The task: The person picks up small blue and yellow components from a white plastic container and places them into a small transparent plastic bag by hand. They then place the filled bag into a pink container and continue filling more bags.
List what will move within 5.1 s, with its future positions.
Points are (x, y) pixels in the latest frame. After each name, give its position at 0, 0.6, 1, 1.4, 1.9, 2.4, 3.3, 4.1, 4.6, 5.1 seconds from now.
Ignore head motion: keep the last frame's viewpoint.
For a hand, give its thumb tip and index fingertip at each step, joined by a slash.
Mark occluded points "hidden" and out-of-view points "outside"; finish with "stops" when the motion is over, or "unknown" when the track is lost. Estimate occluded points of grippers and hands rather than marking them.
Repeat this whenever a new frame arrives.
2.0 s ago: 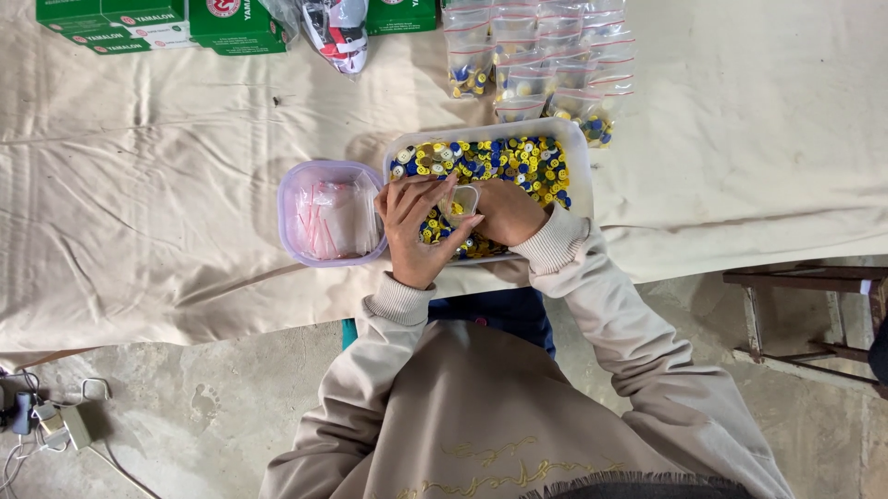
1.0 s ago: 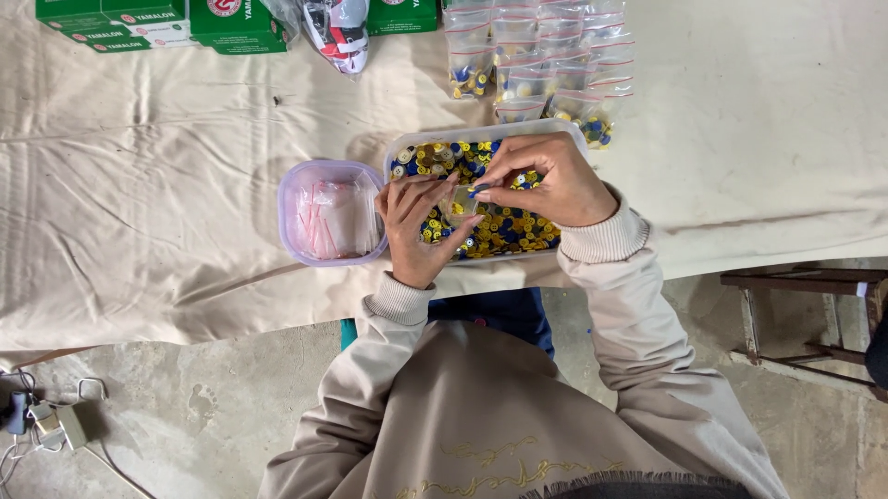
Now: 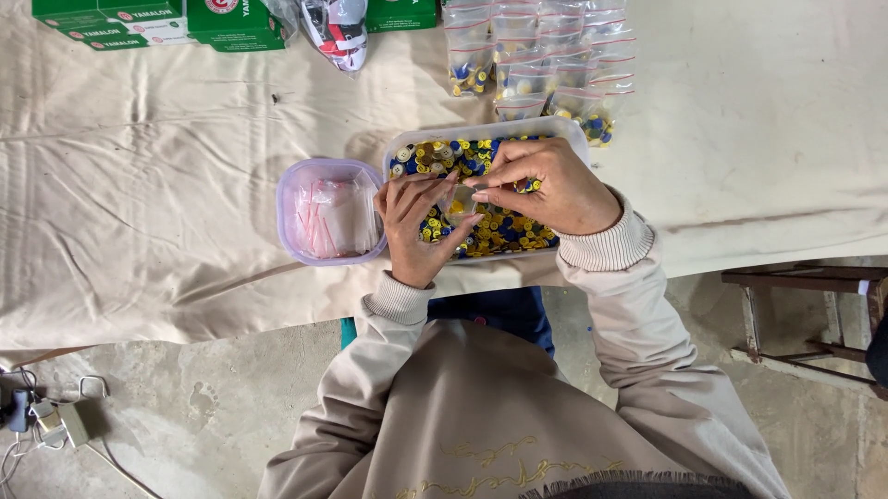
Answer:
right hand: (479, 191)/(475, 185) (471, 236)/(482, 229) (464, 236)/(472, 222) (476, 229)/(482, 222) (483, 192)/(483, 183) (471, 183)/(470, 175) (464, 215)/(466, 207) (481, 196)/(490, 191) (473, 198)/(476, 187) (485, 160)/(488, 156)

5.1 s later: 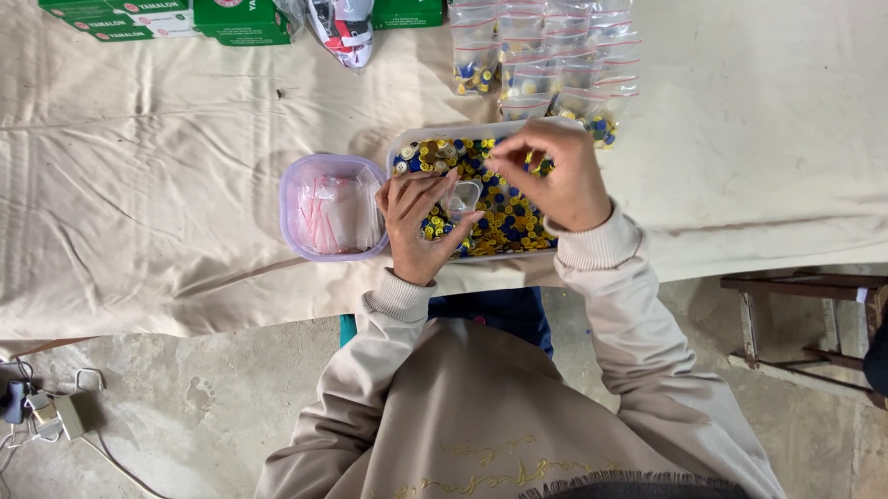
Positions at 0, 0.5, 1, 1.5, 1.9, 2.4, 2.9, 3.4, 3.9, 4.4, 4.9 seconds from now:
pinch of blue and yellow buttons: hidden hidden (487, 205) (483, 183) (471, 184) hidden hidden hidden hidden hidden hidden
small yellow button: hidden hidden hidden hidden hidden hidden hidden hidden hidden (502, 189) (473, 181)
right hand: (490, 158)/(493, 153) (485, 223)/(481, 207) (484, 208)/(486, 202) (485, 184)/(484, 173) (476, 185)/(473, 176) (469, 190)/(472, 178) (492, 152)/(486, 144) (470, 218)/(476, 214) (468, 224)/(478, 221) (503, 188)/(502, 182) (478, 181)/(478, 164)

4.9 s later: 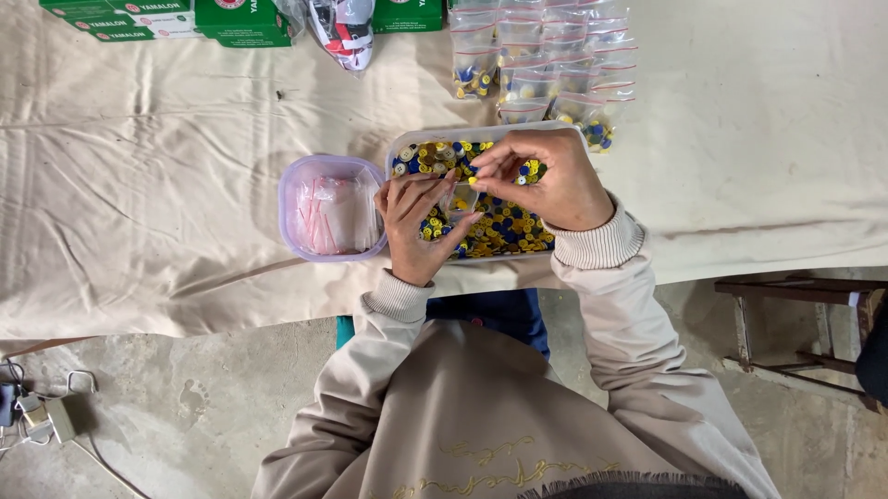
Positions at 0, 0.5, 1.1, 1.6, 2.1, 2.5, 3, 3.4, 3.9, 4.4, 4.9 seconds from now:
small clear zip bag: (461, 200) (460, 198) (460, 197) (462, 195) (480, 199) (483, 155) (471, 100) (483, 69) (476, 77) (475, 81) (479, 88)
small clear zip bag: hidden hidden hidden hidden hidden hidden hidden hidden (344, 199) (327, 198) (433, 203)
left hand: (478, 209)/(455, 176) (475, 210)/(453, 174) (478, 211)/(446, 165) (478, 202)/(448, 162) (484, 204)/(500, 156) (511, 191)/(505, 181) (444, 128)/(441, 103) (314, 183)/(312, 178) (326, 204)/(319, 211) (315, 181)/(304, 161) (449, 171)/(436, 155)
right hand: (476, 181)/(476, 163) (486, 195)/(486, 191) (481, 182)/(483, 179) (495, 209)/(476, 199) (498, 203)/(499, 194) (510, 166)/(509, 152) (473, 67)/(486, 48) (486, 49)/(486, 39) (479, 50)/(493, 44) (474, 51)/(487, 34) (442, 214)/(449, 198)

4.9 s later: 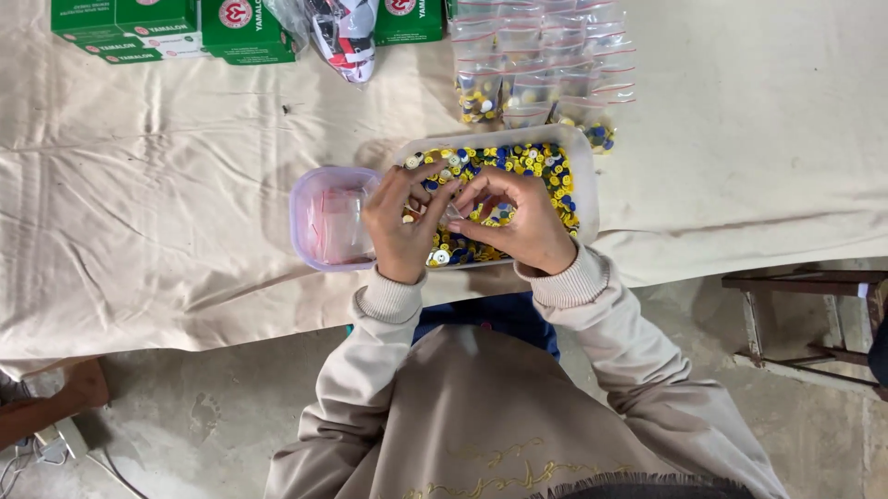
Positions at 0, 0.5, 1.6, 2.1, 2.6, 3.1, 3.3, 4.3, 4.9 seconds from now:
small clear zip bag: (441, 211) (479, 211) (510, 206) (510, 199) (504, 194) (470, 176) (468, 177) (487, 190) (485, 188)
left hand: (456, 179)/(443, 164) (489, 193)/(475, 169) (484, 183)/(507, 161) (514, 203)/(514, 180) (509, 198)/(501, 179) (487, 182)/(459, 154) (484, 184)/(455, 152) (505, 204)/(478, 165) (505, 201)/(477, 165)
right hand: (451, 221)/(456, 205) (490, 210)/(480, 216) (516, 208)/(517, 200) (504, 200)/(512, 196) (522, 180)/(534, 175) (469, 233)/(473, 225) (455, 249)/(460, 237) (498, 178)/(500, 166) (499, 166)/(500, 160)

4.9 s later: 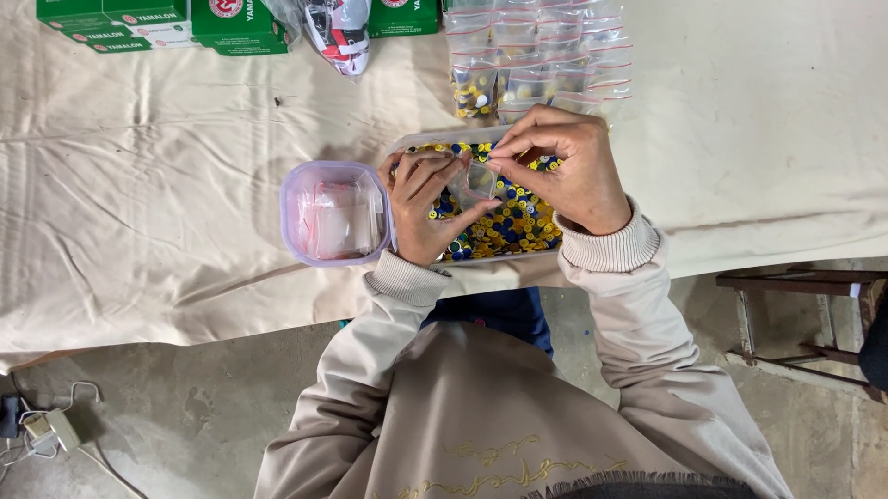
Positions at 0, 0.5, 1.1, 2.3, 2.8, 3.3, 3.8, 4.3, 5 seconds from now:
small clear zip bag: (477, 182) (452, 166) (456, 168) (481, 185) (480, 184) (474, 182) (462, 172) (465, 177) (478, 185)
left hand: (497, 195)/(469, 159) (470, 175)/(443, 144) (472, 174)/(444, 139) (497, 196)/(477, 165) (497, 197)/(478, 160) (495, 191)/(472, 156) (480, 182)/(455, 143) (483, 187)/(460, 148) (492, 196)/(472, 157)
right hand: (491, 159)/(492, 154) (487, 165)/(490, 168) (451, 244)/(456, 240) (509, 168)/(507, 150) (497, 166)/(501, 150) (499, 157)/(505, 128) (455, 233)/(470, 224) (467, 216)/(476, 215) (512, 187)/(509, 171)

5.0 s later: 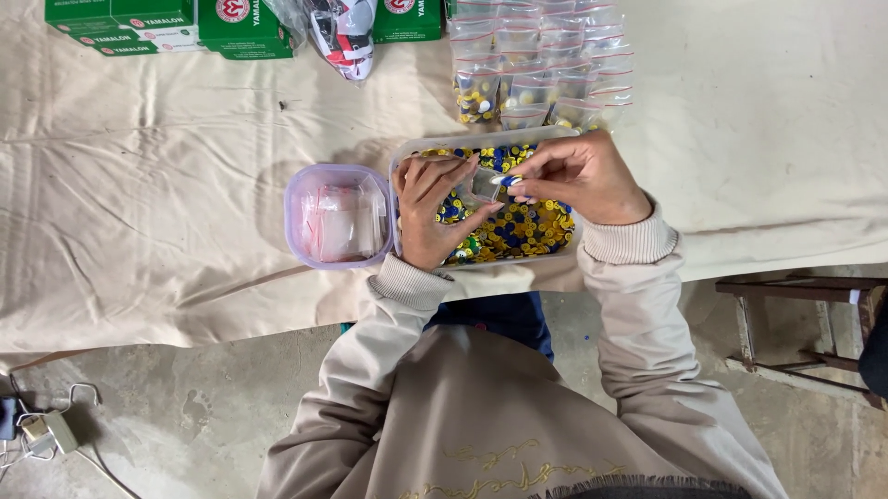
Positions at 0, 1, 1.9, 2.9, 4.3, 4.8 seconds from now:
small clear zip bag: (481, 187) (480, 185) (461, 173) (450, 172) (472, 188) (471, 188)
large cream button: hidden hidden hidden (467, 243) (495, 177) (489, 171)
left hand: (495, 198)/(476, 159) (494, 197)/(476, 159) (481, 187)/(454, 147) (470, 184)/(444, 146) (488, 198)/(470, 161) (488, 197)/(468, 158)
right hand: (515, 189)/(512, 174) (499, 188)/(492, 165) (498, 143)/(496, 131) (464, 242)/(466, 235) (490, 182)/(492, 164) (485, 173)/(488, 162)

